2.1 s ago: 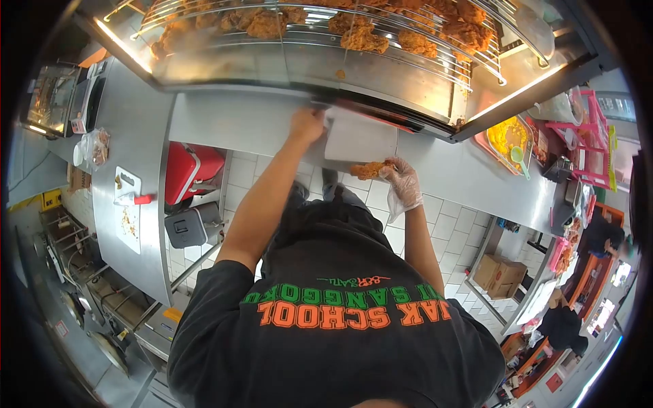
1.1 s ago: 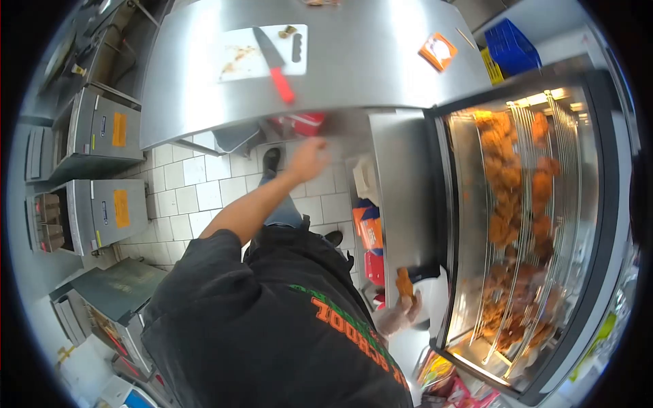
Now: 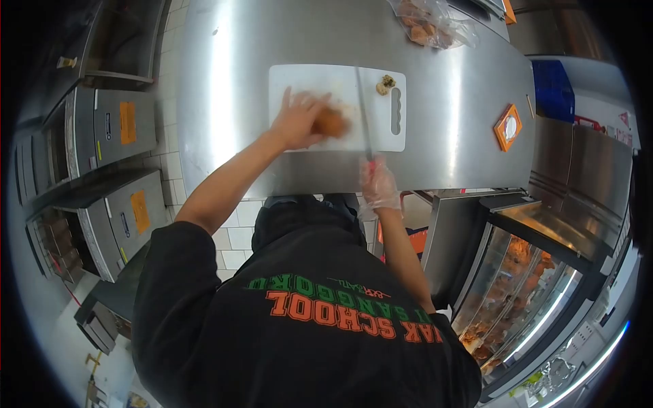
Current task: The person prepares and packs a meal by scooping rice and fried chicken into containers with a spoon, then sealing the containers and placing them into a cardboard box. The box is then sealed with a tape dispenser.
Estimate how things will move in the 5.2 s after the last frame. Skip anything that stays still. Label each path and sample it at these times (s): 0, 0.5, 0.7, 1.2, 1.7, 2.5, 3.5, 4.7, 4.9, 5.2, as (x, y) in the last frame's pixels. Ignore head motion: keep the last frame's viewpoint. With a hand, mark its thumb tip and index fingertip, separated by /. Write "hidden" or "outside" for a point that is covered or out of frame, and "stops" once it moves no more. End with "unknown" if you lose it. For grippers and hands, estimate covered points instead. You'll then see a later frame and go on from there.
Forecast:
fried chicken fillet: (329, 122) (329, 121) (329, 121) (329, 121) (329, 121) (329, 121) (329, 121) (421, 254) (431, 311) (430, 316)
red-handled knife: (365, 128) (335, 133) (345, 139) (351, 122) (348, 122) (331, 126) (361, 88) (372, 110) stops
left hand: (318, 134)/(328, 98) (299, 127)/(307, 95) (293, 136)/(298, 103) (294, 117)/(299, 83) (292, 113)/(299, 79) (286, 123)/(284, 92) (280, 134)/(259, 101) (341, 144)/(361, 118) (386, 201)/(412, 190) (370, 277)/(384, 271)
right hand: (364, 164)/(374, 160) (356, 157)/(362, 153) (359, 149)/(365, 146) (363, 135)/(368, 134) (364, 130)/(368, 129) (345, 146)/(349, 141) (367, 131)/(371, 121) (436, 268)/(434, 268) (442, 326)/(439, 324) (438, 337)/(437, 333)

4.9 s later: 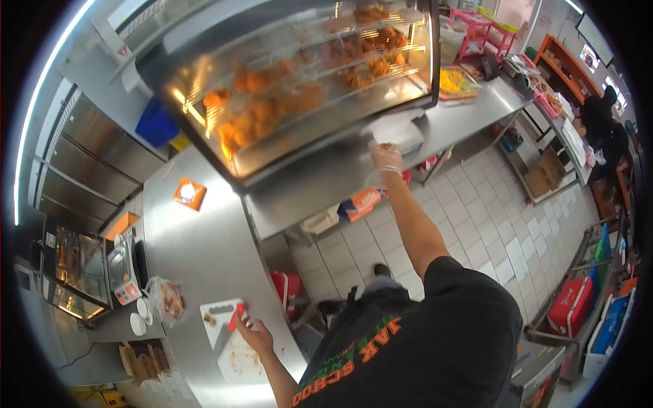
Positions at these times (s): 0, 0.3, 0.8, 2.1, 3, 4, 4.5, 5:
fried chicken fillet: (384, 148) (404, 127) (441, 121) stops
orange and blue paper meal box: (398, 135) (398, 135) (398, 135) (398, 135) (414, 132) (435, 124) stops
left hand: (257, 323)/(238, 313) (339, 290)/(329, 278) (420, 235)/(407, 222) (343, 216)/(343, 218) (416, 142)/(403, 140) (434, 226)/(429, 228) (409, 262)/(406, 267) (302, 291)/(304, 292)
right hand: (372, 150)/(376, 149) (402, 124)/(402, 124) (409, 204)/(410, 191) (446, 265)/(447, 271) (500, 211)/(496, 214) (493, 199)/(491, 204) (456, 173)/(454, 178) (378, 260)/(380, 261)

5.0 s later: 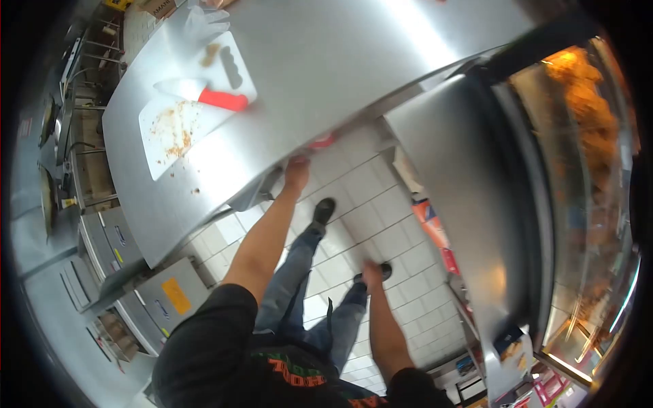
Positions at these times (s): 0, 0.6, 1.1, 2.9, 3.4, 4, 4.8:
paper-wrapped rice ball: hidden hidden hidden (332, 205) (393, 334) outside outside
red cooler box lid: (320, 142) (312, 143) (305, 145) (286, 161) (307, 140) stops
left hand: (308, 168)/(308, 168) (281, 128)/(276, 124) (336, 140)/(325, 128) (315, 203)/(317, 193) (386, 323)/(389, 332) outside outside
right hand: (365, 263)/(363, 262) (320, 152)/(323, 147) (283, 141)/(280, 140) (296, 184)/(301, 175) (382, 342)/(398, 324) outside outside

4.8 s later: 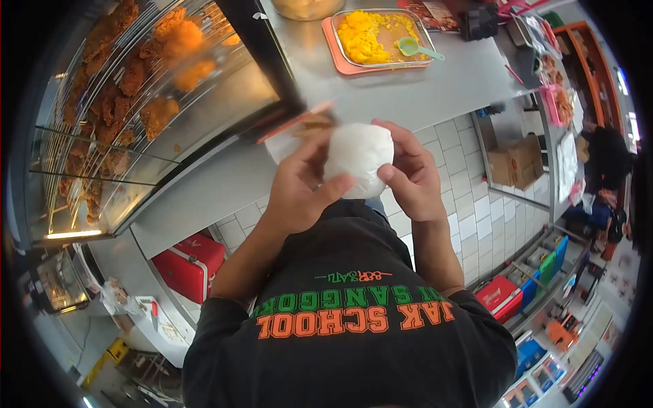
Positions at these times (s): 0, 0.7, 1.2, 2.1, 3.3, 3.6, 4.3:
paper-wrapped rice ball: (358, 160) (468, 165) (473, 171) (456, 160) (488, 122) (486, 130) (592, 211)
left hand: (359, 183)/(352, 139) (446, 172)/(440, 150) (478, 191)/(468, 169) (455, 161)/(435, 152) (484, 137)/(479, 130) (479, 137)/(473, 132) (575, 250)/(553, 238)
right hand: (382, 174)/(378, 123) (483, 140)/(450, 141) (482, 149)/(467, 152) (467, 160)/(452, 146) (491, 151)/(494, 110) (486, 146)/(490, 111) (548, 184)/(526, 134)

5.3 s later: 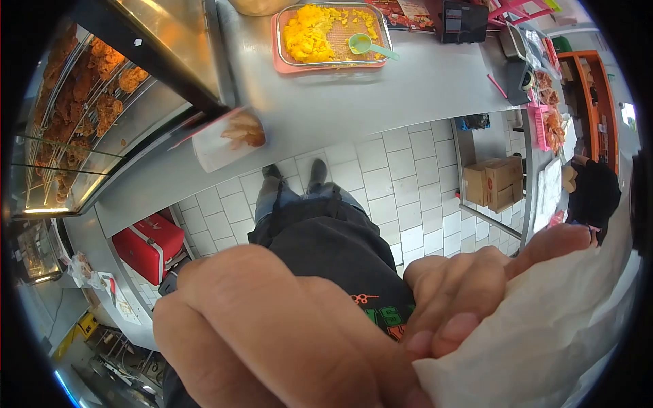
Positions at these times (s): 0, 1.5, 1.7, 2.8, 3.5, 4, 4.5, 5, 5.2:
paper-wrapped rice ball: (531, 342) (411, 206) (412, 201) (181, 264) (127, 286) (103, 264) stops
red cooler box lid: (140, 253) (140, 253) (140, 253) (140, 253) (140, 253) (146, 253) (152, 253) (139, 282) hidden
left hand: outside (270, 296)/(324, 212) (300, 262)/(326, 214) (173, 273)/(175, 260) (128, 291)/(123, 288) (159, 268)/(162, 264) (148, 264)/(153, 256) (142, 253)/(144, 247) (145, 244)/(147, 238)
right hand: (550, 315)/(571, 184) (474, 217)/(426, 127) (469, 223)/(429, 123) (183, 280)/(168, 255) (121, 284)/(122, 281) (102, 263)/(97, 253) (153, 250)/(156, 244) (143, 289)/(144, 288) (142, 286)/(144, 285)

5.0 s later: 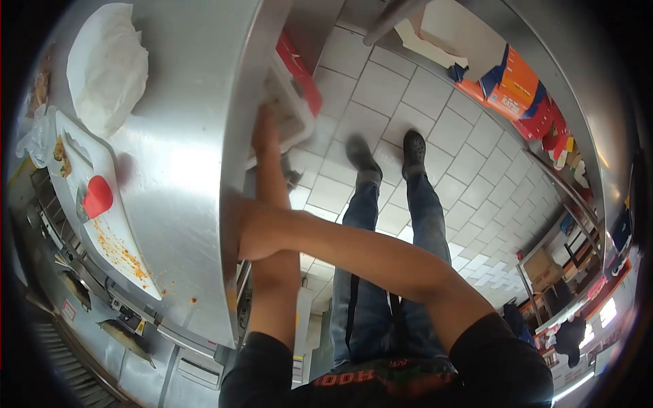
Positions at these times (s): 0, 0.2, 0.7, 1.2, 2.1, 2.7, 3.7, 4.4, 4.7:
fried chicken fillet: (626, 241) (626, 241) (626, 241) (626, 241) (626, 241) (618, 254) (619, 265) stops
orange and blue paper meal box: (628, 240) (628, 240) (628, 240) (628, 240) (628, 240) (621, 249) (619, 260) stops
paper-wrapped rice ball: hidden hidden hidden (303, 167) hidden (627, 270) (624, 272) (627, 274) hidden
red cooler box lid: (233, 219) hidden hidden hidden (278, 126) stops
left hand: (246, 104)/(261, 89) (263, 82)/(270, 72) (294, 101)/(291, 93) (323, 197)/(317, 186) (577, 311)/(575, 300) unknown
right hand: (237, 245)/(233, 235) (241, 237)/(238, 229) (222, 235)/(228, 230) (237, 253)/(230, 236) unknown

